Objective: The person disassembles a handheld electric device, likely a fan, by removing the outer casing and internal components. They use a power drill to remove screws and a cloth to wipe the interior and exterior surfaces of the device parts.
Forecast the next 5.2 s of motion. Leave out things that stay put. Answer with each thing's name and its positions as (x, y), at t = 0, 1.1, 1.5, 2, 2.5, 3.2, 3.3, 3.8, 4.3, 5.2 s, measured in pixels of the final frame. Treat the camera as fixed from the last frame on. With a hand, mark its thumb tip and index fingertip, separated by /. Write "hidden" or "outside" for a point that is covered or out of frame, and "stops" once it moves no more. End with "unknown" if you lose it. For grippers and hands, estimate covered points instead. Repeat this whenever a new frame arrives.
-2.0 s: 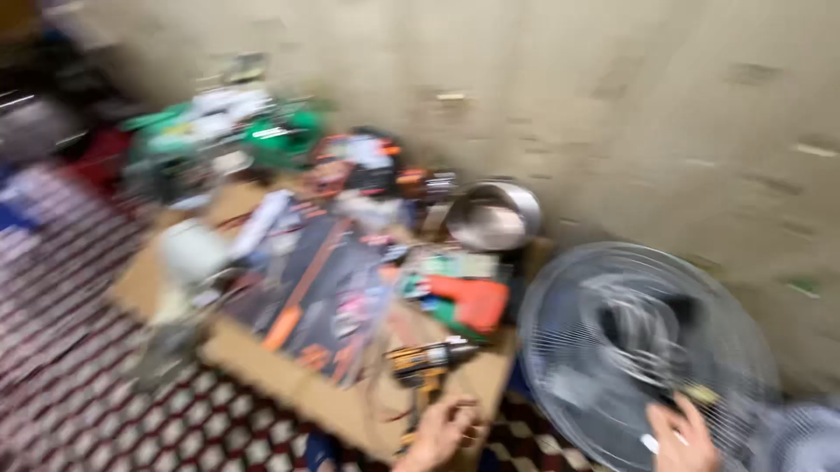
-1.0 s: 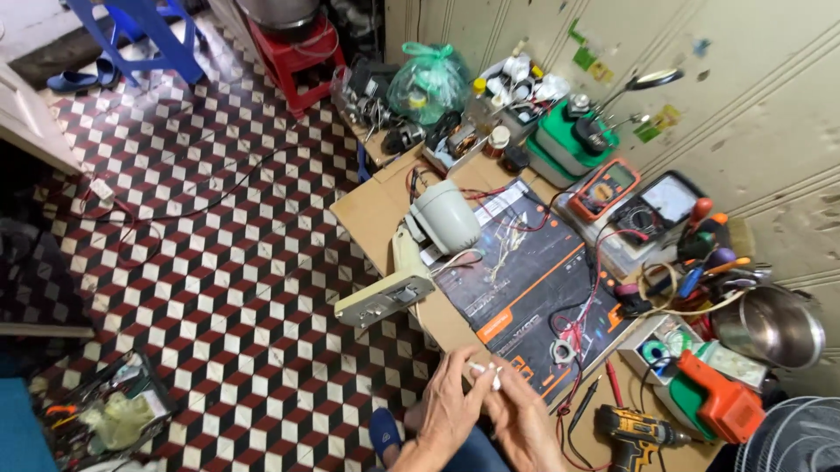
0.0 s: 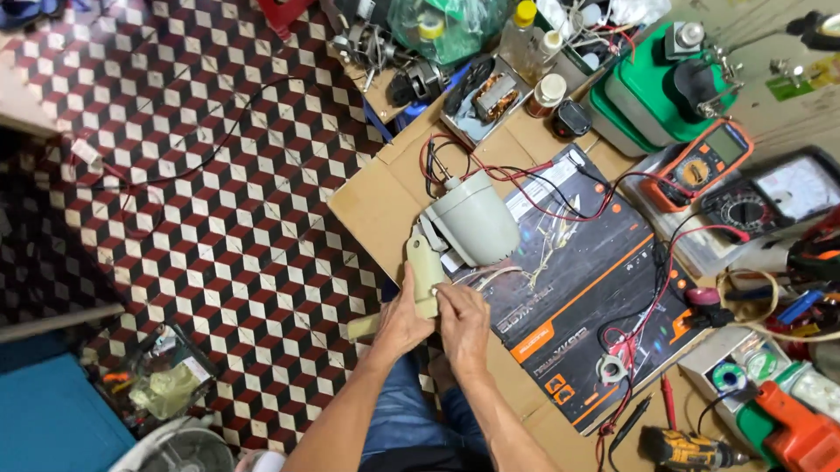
cream and grey fan body with motor housing: (437, 245) (453, 231) (453, 230) (451, 231) (449, 230) (439, 230) (440, 232) (450, 228) (460, 239) (449, 235)
small white wiping cloth: (437, 291) (458, 279) (455, 274) (467, 270) (448, 269) (443, 241) (436, 239) (508, 228) (513, 171) hidden
left hand: (432, 315)/(401, 260) (451, 296)/(413, 246) (445, 298)/(416, 246) (457, 295)/(416, 244) (461, 308)/(412, 246) (433, 312)/(401, 246) (436, 311)/(402, 247) (437, 255)/(397, 222) (466, 246)/(437, 188) (445, 238)/(429, 180)
right hand: (441, 297)/(439, 289) (454, 286)/(458, 284) (447, 280)/(453, 278) (466, 272)/(468, 274) (448, 269)/(449, 267) (440, 238)/(444, 241) (438, 239)/(444, 241) (502, 235)/(511, 229) (514, 186)/(518, 173) (468, 202)/(470, 168)

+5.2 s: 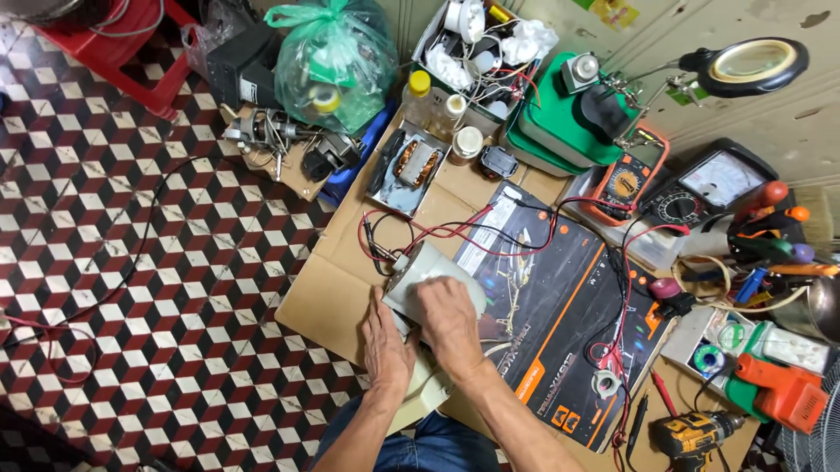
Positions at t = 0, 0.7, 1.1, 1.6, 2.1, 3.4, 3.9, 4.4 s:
cream and grey fan body with motor housing: (415, 328) (420, 306) (413, 336) (409, 331) (414, 330) (498, 325) (526, 388) (549, 366)
small white wiping cloth: hidden (393, 316) (381, 301) (429, 243) (456, 261) hidden (500, 413) (580, 397)
left hand: (412, 335)/(375, 287) (404, 327)/(372, 290) (405, 335)/(373, 295) (411, 341)/(366, 294) (414, 337)/(372, 293) (528, 355)/(521, 313) (516, 400)/(534, 376) (541, 371)/(562, 370)
right hand: (426, 318)/(417, 289) (401, 342)/(398, 329) (389, 323)/(380, 303) (436, 245)/(438, 245) (458, 266)/(459, 264) (546, 354)/(546, 342) (515, 415)/(507, 412) (585, 410)/(590, 396)

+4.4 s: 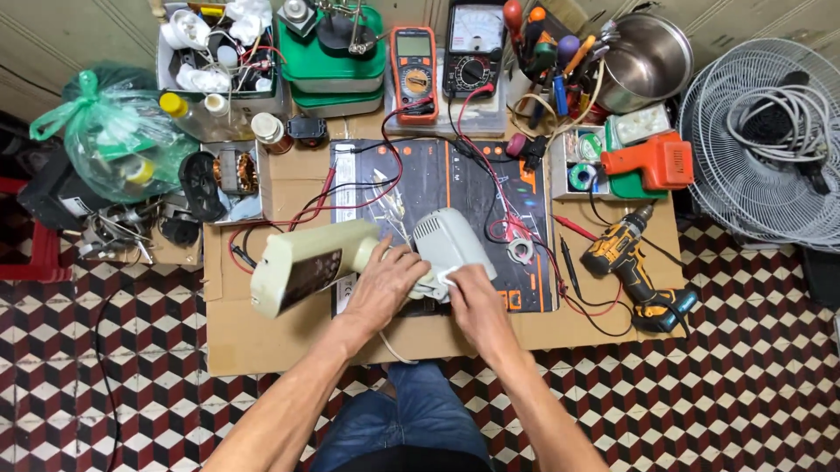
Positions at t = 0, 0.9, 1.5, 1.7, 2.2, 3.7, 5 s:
cream and grey fan body with motor housing: (413, 269) (397, 276) (380, 286) (383, 288) (386, 286) stops
small white wiping cloth: (446, 278) (433, 296) (430, 264) (412, 235) (402, 227) (423, 200) (451, 242)
left hand: (410, 278)/(425, 266) (394, 300)/(401, 265) (400, 295)/(384, 298) (407, 289)/(404, 282) (408, 286)/(390, 286) (411, 274)/(399, 277) (407, 272)/(405, 277)
right hand: (455, 286)/(454, 272) (433, 310)/(434, 304) (431, 268)/(434, 261) (415, 237)/(419, 229) (412, 234)/(406, 227) (424, 201)/(428, 198) (453, 255)/(450, 248)

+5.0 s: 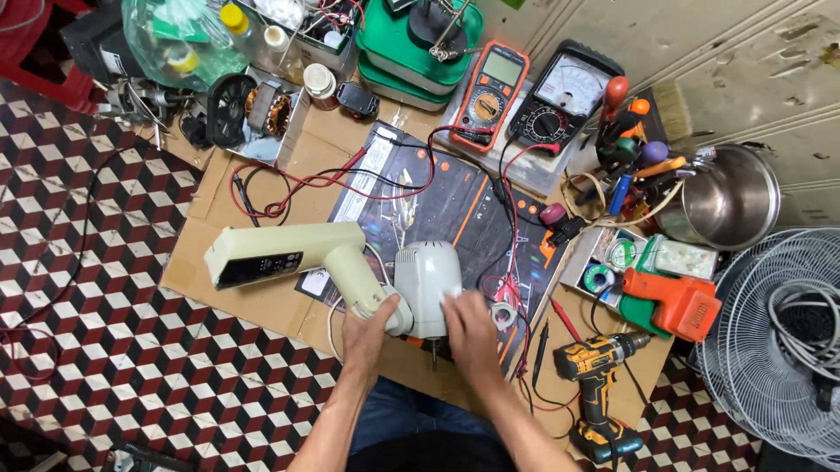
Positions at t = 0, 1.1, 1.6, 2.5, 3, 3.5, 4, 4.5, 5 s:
cream and grey fan body with motor housing: (373, 296) (373, 297) (371, 299) (368, 276) (368, 279) (376, 266) (394, 238) (429, 246) (435, 245)
small white wiping cloth: (451, 292) (463, 317) (461, 306) (457, 284) (455, 289) (462, 289) (463, 280) (464, 284) (465, 288)
left hand: (396, 298)/(392, 300) (393, 300)/(386, 298) (393, 306)/(391, 304) (350, 281)/(368, 266) (340, 280)/(382, 266) (362, 262)/(365, 248) (396, 238)/(381, 243) (439, 261)/(411, 254) (444, 260)/(421, 249)
right hand: (446, 307)/(447, 297) (458, 323)/(461, 315) (460, 305)/(452, 305) (473, 293)/(464, 284) (468, 296)/(460, 285) (471, 297)/(470, 287) (461, 298)/(461, 286) (430, 295)/(423, 287) (437, 286)/(438, 283)

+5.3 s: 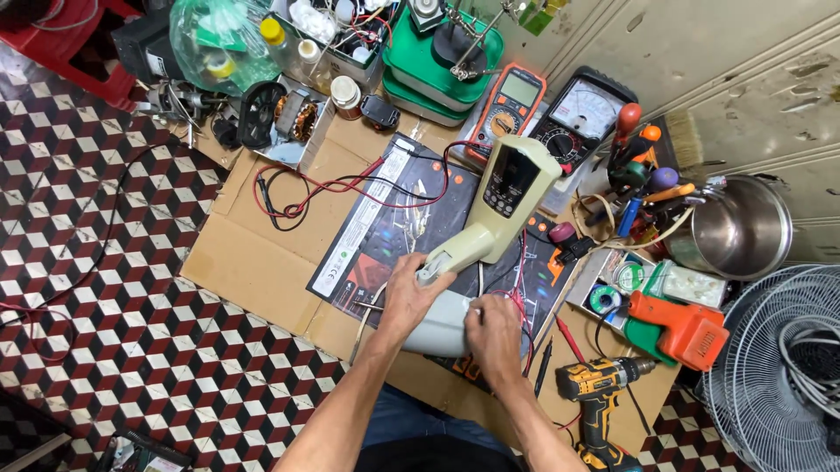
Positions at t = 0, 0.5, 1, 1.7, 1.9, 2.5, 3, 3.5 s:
cream and grey fan body with motor housing: (449, 258) (463, 254) (483, 241) (455, 268) stops
small white wiping cloth: (471, 307) (431, 263) (454, 275) (489, 294) (493, 320) (411, 184) (412, 143) (412, 143)
orange and black cordless drill: (595, 399) (595, 399) (595, 399) (595, 399) (595, 399) (595, 399) (595, 399) (594, 423)
left hand: (451, 277)/(430, 261) (444, 287)/(427, 255) (434, 293)/(430, 258) (463, 296)/(470, 274) (475, 324)/(486, 299) (402, 189)/(403, 173) (363, 281)/(381, 308) (358, 371)/(340, 365)
right hand: (472, 311)/(475, 307) (447, 260)/(447, 251) (446, 261)/(448, 249) (500, 291)/(495, 274) (491, 306)/(488, 295) (448, 377)/(447, 361) (563, 450)/(564, 441) (585, 426)/(608, 408)

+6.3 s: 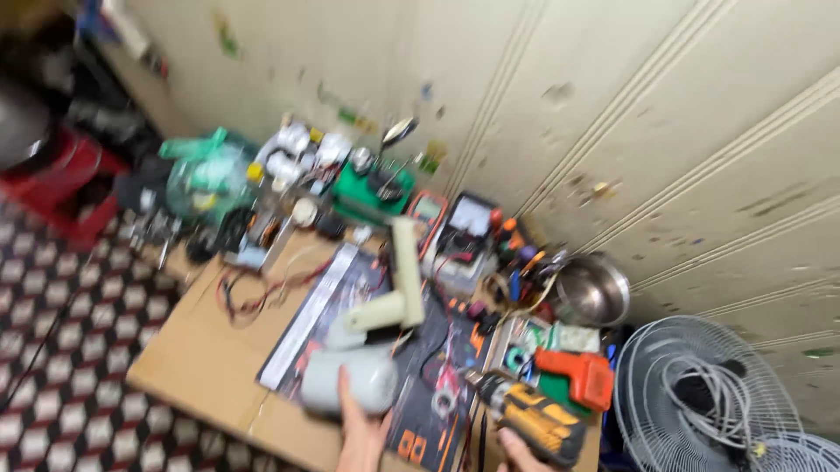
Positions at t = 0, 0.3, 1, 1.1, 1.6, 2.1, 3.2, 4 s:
cream and grey fan body with motor housing: (365, 325) (337, 329) (333, 316) (333, 315) (343, 316) stops
orange and black cordless drill: (532, 422) (461, 416) (385, 426) (386, 425) (425, 386) (425, 355) (427, 364) (424, 370)
left hand: (341, 375)/(366, 370) (342, 306)/(372, 303) (286, 345)/(330, 355) (286, 343)/(329, 353) (289, 347)/(330, 353) (290, 359)/(334, 360) (293, 364)/(337, 367) (295, 365)/(338, 370)
right hand: (508, 432)/(513, 416) (387, 408)/(399, 382) (393, 417)/(394, 415) (394, 419)/(395, 417) (402, 404)/(404, 382) (406, 385)/(404, 365) (413, 390)/(423, 396) (415, 393)/(426, 403)

